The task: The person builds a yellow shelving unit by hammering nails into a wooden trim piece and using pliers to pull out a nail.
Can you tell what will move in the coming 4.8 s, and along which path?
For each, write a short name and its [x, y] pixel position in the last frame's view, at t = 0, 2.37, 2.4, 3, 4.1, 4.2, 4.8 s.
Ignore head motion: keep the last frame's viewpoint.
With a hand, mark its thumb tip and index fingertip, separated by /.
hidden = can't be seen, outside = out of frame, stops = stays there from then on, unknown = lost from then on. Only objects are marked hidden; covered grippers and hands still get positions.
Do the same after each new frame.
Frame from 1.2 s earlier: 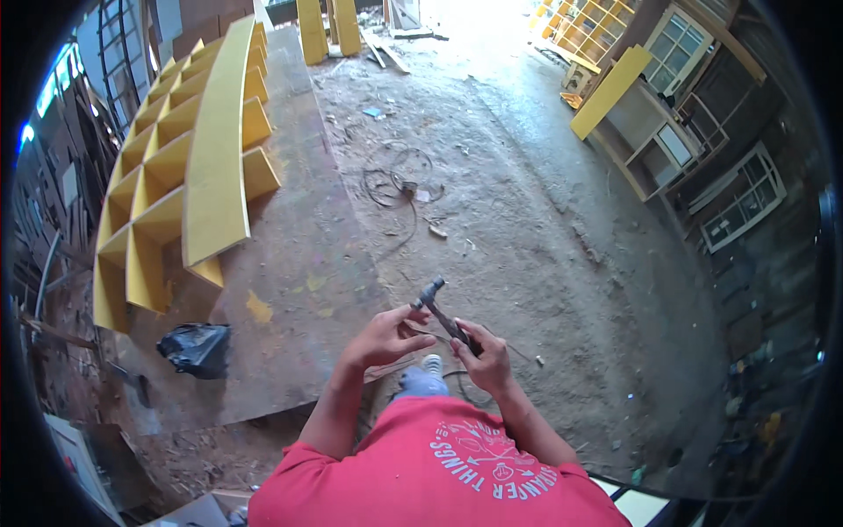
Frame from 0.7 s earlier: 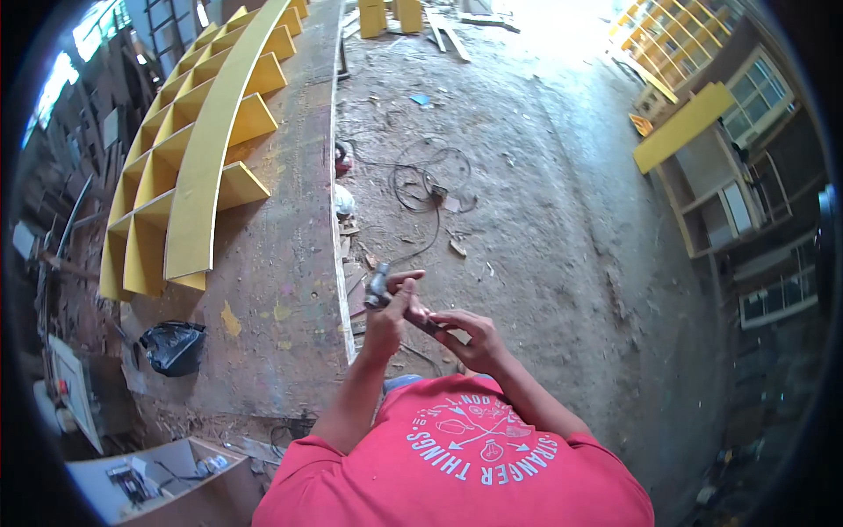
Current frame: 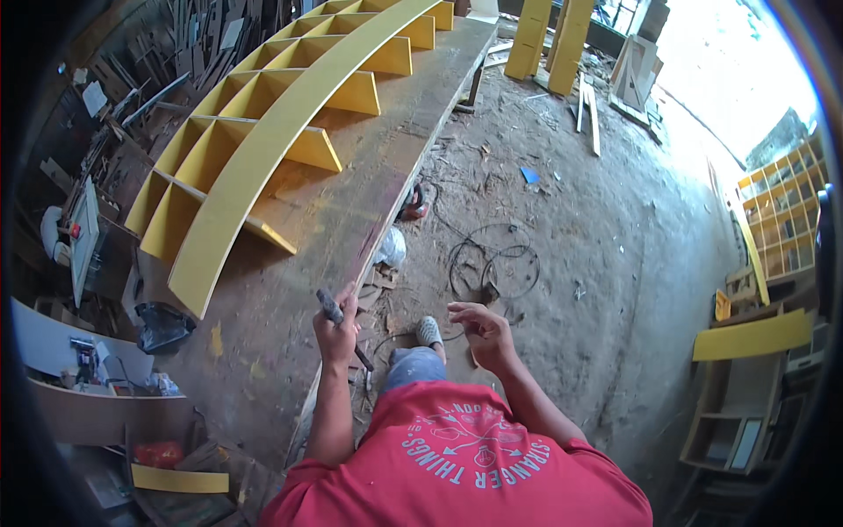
ball-peen hammer: [344, 331] hidden hidden hidden [422, 95] stops
yellow grid shelving unit: [270, 112] [312, 84] [310, 86] [309, 83] [316, 90] [310, 95] [302, 109]
long yellow plank: [281, 121] [348, 96] [346, 97] [337, 104] [354, 133] [348, 140] [346, 127]
left hand: [353, 298]/[352, 287] [360, 110]/[348, 129] [360, 112]/[348, 131] [358, 125]/[353, 142] [390, 128]/[383, 135] [385, 139]/[376, 142] [389, 166]/[381, 171]
right hand: [469, 329]/[455, 321] [425, 46]/[431, 48] [423, 46]/[431, 48] [427, 51]/[428, 51] [451, 53]/[449, 52] [449, 55]/[446, 54] [449, 84]/[447, 92]

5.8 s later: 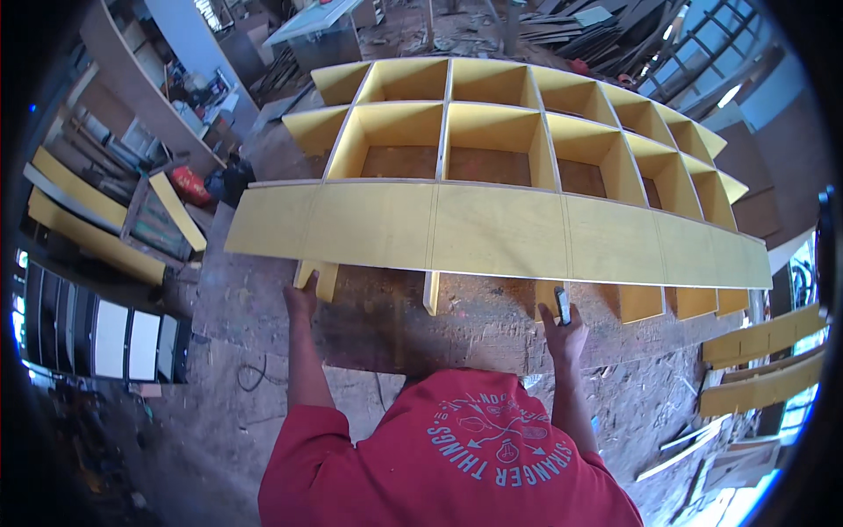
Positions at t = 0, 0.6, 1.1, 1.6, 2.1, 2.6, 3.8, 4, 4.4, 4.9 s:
ball-peen hammer: [564, 314] [581, 367] [569, 361] [638, 360] [659, 323] [659, 321] [658, 322] [665, 334] [668, 393] [680, 424]
yellow grid shelving unit: [551, 165] [561, 185] [615, 198] [630, 209] stops
long yellow plank: [553, 236] [555, 284] [609, 279] [630, 276] [633, 273] [619, 275] [618, 273] [628, 286] [630, 350] [642, 385]
left hand: [317, 271]/[309, 271] [320, 334]/[314, 334] [304, 327]/[297, 324] [287, 337]/[271, 333] [380, 304]/[383, 297] [377, 302]/[381, 288] [381, 318]/[390, 297] [375, 334]/[391, 312] [341, 387]/[350, 368] [348, 444]/[354, 419]
right hand: [543, 308]/[562, 311] [574, 356]/[579, 363] [557, 351]/[567, 353] [617, 347]/[616, 340] [644, 302]/[635, 322] [643, 300]/[638, 308] [640, 306]/[636, 311] [645, 317]/[640, 327] [643, 381]/[639, 389] [651, 418]/[648, 418]

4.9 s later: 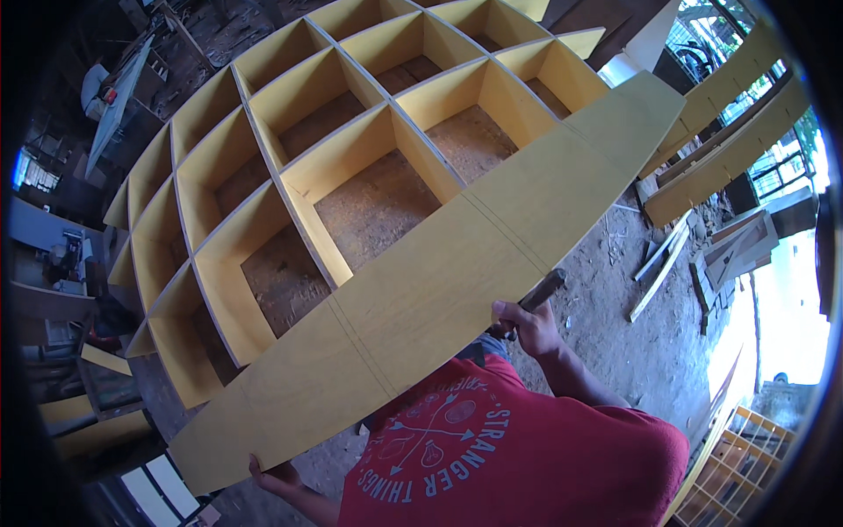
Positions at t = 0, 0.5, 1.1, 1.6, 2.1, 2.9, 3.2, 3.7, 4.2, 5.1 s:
ball-peen hammer: [528, 303] [517, 328] [518, 270] [507, 255] [480, 216] [473, 224] [476, 217] [480, 222] [490, 237] [303, 443]
long yellow plank: [435, 281] [426, 330] [345, 334] [352, 322] [354, 288] [347, 294] [334, 305] [316, 326] [402, 303] [225, 378]
left hand: [248, 459]/[250, 437] [266, 449]/[269, 432] [276, 406]/[276, 394] [267, 389]/[271, 381] [240, 347]/[252, 346] [219, 370]/[238, 358] [192, 397]/[203, 391] [192, 402]/[198, 402] [197, 407]/[168, 401] [204, 418]/[194, 401]
right hand: [497, 306]/[499, 305] [495, 326]/[499, 339] [504, 254]/[508, 265] [491, 238]/[497, 252] [457, 195]/[464, 215] [452, 193]/[459, 218] [454, 187]/[464, 213] [472, 184]/[472, 211] [500, 189]/[498, 208] [290, 434]/[307, 427]

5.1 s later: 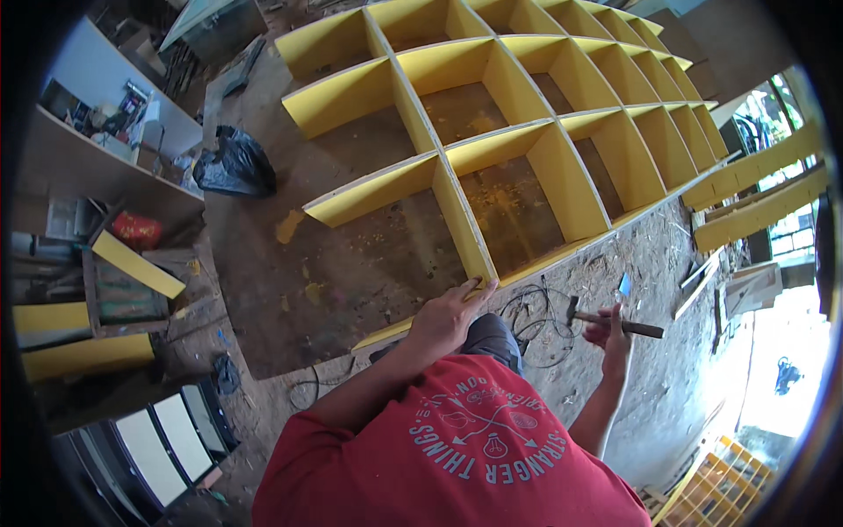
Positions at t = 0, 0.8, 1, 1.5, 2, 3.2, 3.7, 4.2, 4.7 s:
ball-peen hammer: [611, 323] [539, 305] [523, 315] [519, 299] [516, 307] [507, 305] [501, 302] [515, 309] [501, 293]
long yellow plank: [599, 238] [607, 247] [607, 247] [589, 245] [586, 244] [544, 265] [552, 249] [571, 257] [552, 238]
black plastic bag: [236, 166] [236, 166] [236, 166] [236, 166] [236, 166] [245, 188] [242, 197] [262, 192] [235, 198]
left hand: [474, 314]/[493, 280] [475, 299]/[471, 266] [475, 301]/[472, 267] [472, 325]/[478, 290] [209, 188]/[199, 177] [254, 191]/[255, 183] [252, 192]/[249, 182] [281, 193]/[281, 182] [224, 193]/[219, 189]
right hand: [620, 306]/[600, 312] [538, 327]/[554, 300] [528, 338]/[536, 310] [508, 288]/[510, 295] [515, 298]/[512, 308] [487, 292]/[510, 286] [484, 287]/[503, 283] [498, 295]/[517, 291] [481, 281]/[500, 274]

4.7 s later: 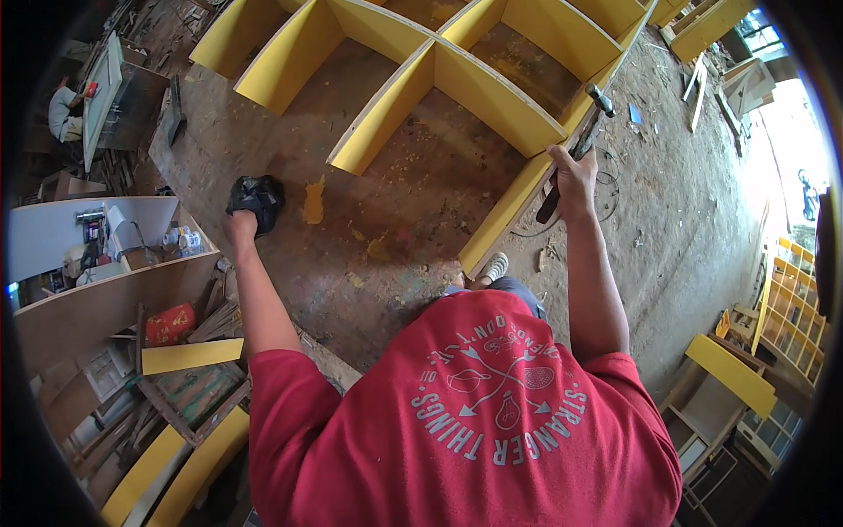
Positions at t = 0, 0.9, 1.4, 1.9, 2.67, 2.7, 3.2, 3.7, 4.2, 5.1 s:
ball-peen hammer: [576, 153] [591, 159] [587, 160] [585, 157] [588, 134] [587, 133] [631, 154] [616, 144] [599, 143] [626, 157]
long yellow plank: [593, 87] [612, 101] [626, 87] [630, 74] stops
bunch of small nails: hidden [400, 219] [441, 204] [432, 193] [451, 201] stops
single small nail: hidden hidden hidden hidden hidden hidden [576, 212] [582, 211] [581, 170] [579, 166]
left hand: [244, 203]/[236, 204] [399, 214]/[398, 208] [446, 211]/[443, 200] [448, 202]/[446, 195] [562, 220]/[558, 212] [577, 217]/[575, 209] [582, 228]/[587, 223] [588, 221]/[586, 221] [587, 178]/[582, 179] [583, 175]/[575, 169]
right hand: [553, 148]/[565, 136] [568, 153]/[584, 141] [566, 155]/[581, 138] [562, 146]/[581, 133] [589, 147]/[588, 137] [589, 147]/[588, 136] [635, 160]/[629, 146] [609, 170]/[598, 164] [595, 159]/[580, 150] [633, 163]/[620, 154]

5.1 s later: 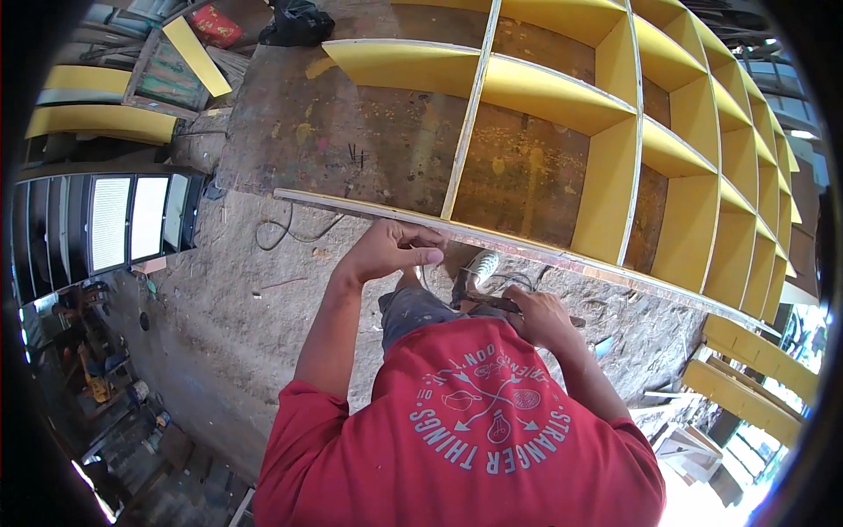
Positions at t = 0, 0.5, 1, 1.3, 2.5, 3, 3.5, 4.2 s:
ball-peen hammer: [511, 306] [498, 315] [493, 313] [488, 314] [473, 293] [515, 252] [550, 246] [562, 248]
left hand: [436, 253]/[442, 245] [432, 249]/[441, 246] [430, 250]/[441, 248] [433, 248]/[443, 245] [433, 245]/[441, 236] [422, 247]/[425, 244] [407, 231]/[453, 181] [408, 228]/[460, 196]
right hand: [508, 316]/[511, 298] [502, 328]/[497, 309] [498, 327]/[490, 304] [496, 326]/[485, 306] [495, 304]/[479, 277] [517, 282]/[520, 256] [531, 251]/[537, 254] [533, 247]/[539, 247]

